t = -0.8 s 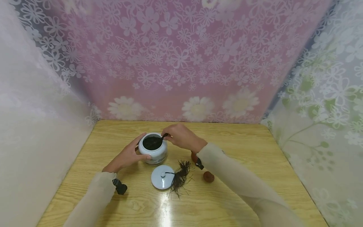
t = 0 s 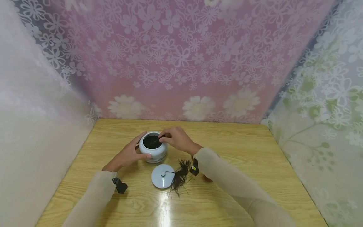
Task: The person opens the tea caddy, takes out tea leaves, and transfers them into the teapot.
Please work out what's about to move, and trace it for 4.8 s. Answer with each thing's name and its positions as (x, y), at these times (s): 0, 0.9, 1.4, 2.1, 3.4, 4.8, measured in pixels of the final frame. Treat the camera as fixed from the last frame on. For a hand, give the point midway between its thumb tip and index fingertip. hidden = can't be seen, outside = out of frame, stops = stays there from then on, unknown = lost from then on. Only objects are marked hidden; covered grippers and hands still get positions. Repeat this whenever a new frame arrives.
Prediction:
dark wooden tea scoop: (162, 137) (167, 136) (169, 135) (174, 132) (205, 133) (214, 149)
right hand: (163, 139) (174, 135) (180, 133) (190, 129) (221, 132) (226, 145)

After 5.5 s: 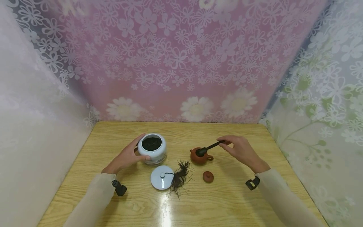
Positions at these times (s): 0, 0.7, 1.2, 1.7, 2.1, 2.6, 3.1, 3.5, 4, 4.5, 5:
dark wooden tea scoop: (211, 147) (220, 137) (230, 136) (231, 145) stops
right hand: (222, 142) (236, 135) (244, 138) (245, 144) (244, 146) (243, 149) (242, 150) (241, 145) (224, 158) (213, 172) (208, 177)

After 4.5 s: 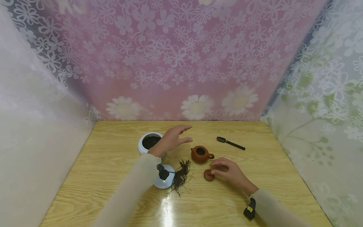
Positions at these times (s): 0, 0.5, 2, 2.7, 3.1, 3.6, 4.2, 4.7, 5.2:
small brown clay teapot lid: (209, 175) (209, 174) (202, 146) (201, 148) stops
left hand: (196, 133) (202, 144) (204, 151) (204, 153) (203, 151) (202, 150) (201, 145) (193, 129) (172, 126)
right hand: (214, 168) (210, 172) (205, 144) (202, 145) (203, 148) (203, 149) (205, 145) (196, 137) (181, 144)

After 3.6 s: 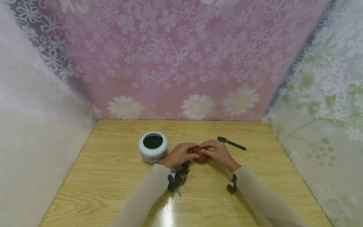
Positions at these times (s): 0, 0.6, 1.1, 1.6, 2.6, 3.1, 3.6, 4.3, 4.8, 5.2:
white porcelain caddy lid with dark tassel: (173, 173) (173, 173) (173, 173) (173, 173) (173, 173) (157, 175) (162, 163) (161, 143) (153, 138) (149, 138)
left hand: (203, 150) (202, 145) (194, 129) (173, 126) (154, 140) stops
right hand: (204, 149) (206, 144) (197, 137) (182, 144) (165, 170) (165, 174) (171, 163) (169, 141) (162, 136) (158, 135)

